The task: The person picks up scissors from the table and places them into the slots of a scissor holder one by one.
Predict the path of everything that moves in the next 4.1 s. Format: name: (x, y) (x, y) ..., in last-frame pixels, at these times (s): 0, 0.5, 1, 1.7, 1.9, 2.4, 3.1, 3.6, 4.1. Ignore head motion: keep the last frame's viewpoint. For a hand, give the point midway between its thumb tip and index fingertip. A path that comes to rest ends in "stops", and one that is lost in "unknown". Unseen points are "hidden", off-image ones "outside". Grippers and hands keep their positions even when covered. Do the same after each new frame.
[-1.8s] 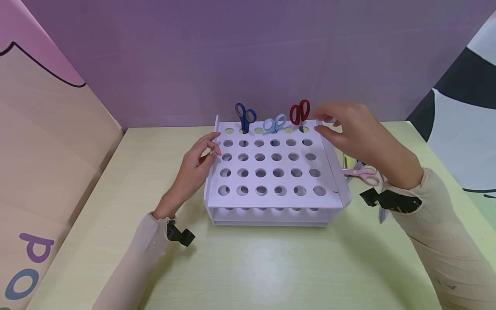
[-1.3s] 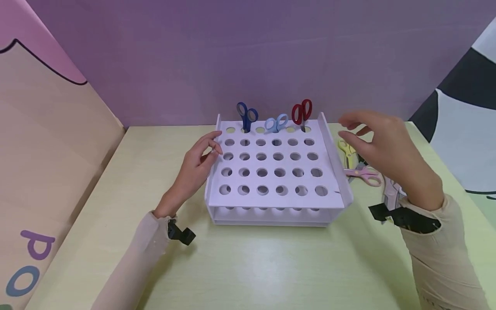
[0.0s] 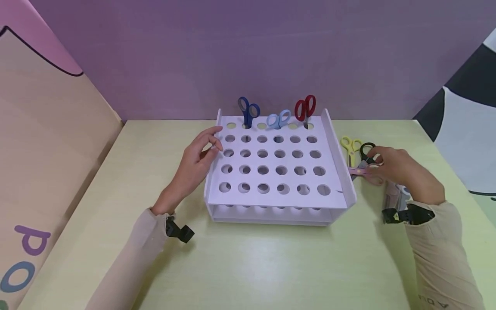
pink scissors: (363, 172) (364, 173) (363, 173) (363, 175) (363, 174) (368, 160) (365, 156) (365, 150) (366, 145)
right hand: (372, 165) (372, 171) (373, 171) (373, 178) (370, 179) (373, 165) (371, 155) (372, 146) (376, 141)

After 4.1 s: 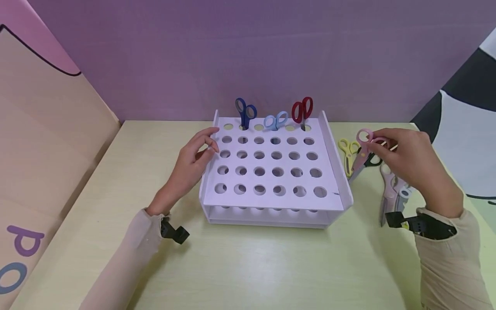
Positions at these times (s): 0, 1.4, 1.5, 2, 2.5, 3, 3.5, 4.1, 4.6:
pink scissors: (365, 148) (370, 124) (370, 123) (334, 134) (323, 140) (317, 145) (312, 150) stops
right hand: (373, 144) (384, 120) (383, 120) (348, 132) (334, 137) (324, 143) (318, 151) (320, 149) (328, 148)

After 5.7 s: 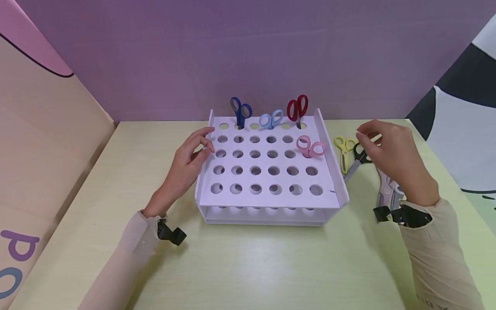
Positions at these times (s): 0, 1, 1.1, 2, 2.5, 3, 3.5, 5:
black scissors: (358, 160) (358, 160) (359, 159) (356, 165) (354, 171) (357, 179) (359, 169) (370, 147)
right hand: (363, 135) (364, 145) (363, 147) (361, 157) (359, 159) (363, 154) (366, 145) (380, 123)

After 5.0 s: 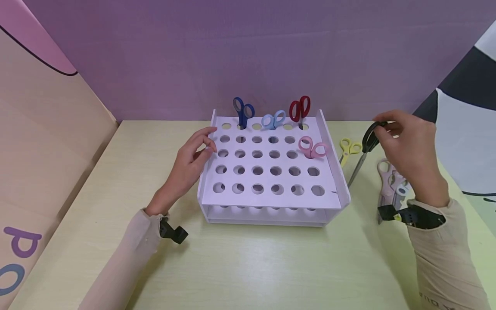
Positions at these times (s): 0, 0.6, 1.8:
black scissors: (366, 150) (369, 140) (378, 111)
right hand: (382, 124) (393, 113) (418, 78)

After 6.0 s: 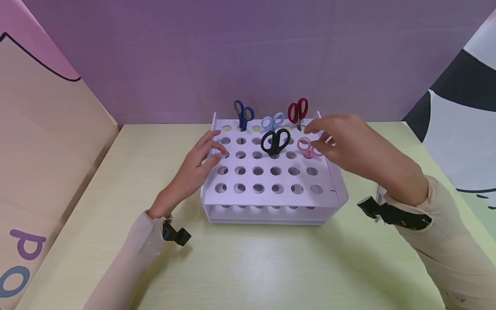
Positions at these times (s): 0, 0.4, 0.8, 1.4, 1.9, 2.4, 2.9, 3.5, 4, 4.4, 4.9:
yellow scissors: hidden (342, 153) (342, 153) (342, 153) (342, 153) (340, 151) (341, 154) (347, 168) (347, 162) (345, 149) (347, 143)
right hand: (316, 144) (333, 141) (349, 140) (351, 133) (349, 139) (343, 151) (345, 155) (344, 160) (344, 153) (352, 138) (351, 132)

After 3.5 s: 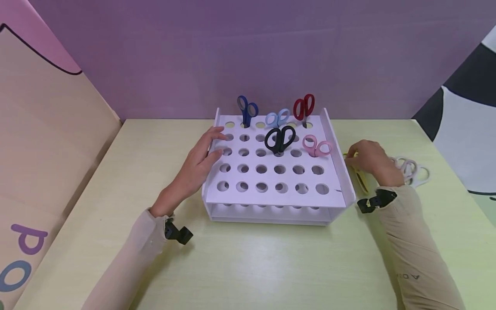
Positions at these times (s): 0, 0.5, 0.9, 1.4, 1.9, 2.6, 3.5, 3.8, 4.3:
yellow scissors: (356, 168) (356, 161) (355, 147) (357, 141) (361, 135) (364, 125) (370, 115) (372, 111) hidden
right hand: (351, 160) (351, 152) (359, 136) (359, 130) (367, 125) (369, 119) (374, 110) (379, 105) (371, 101)

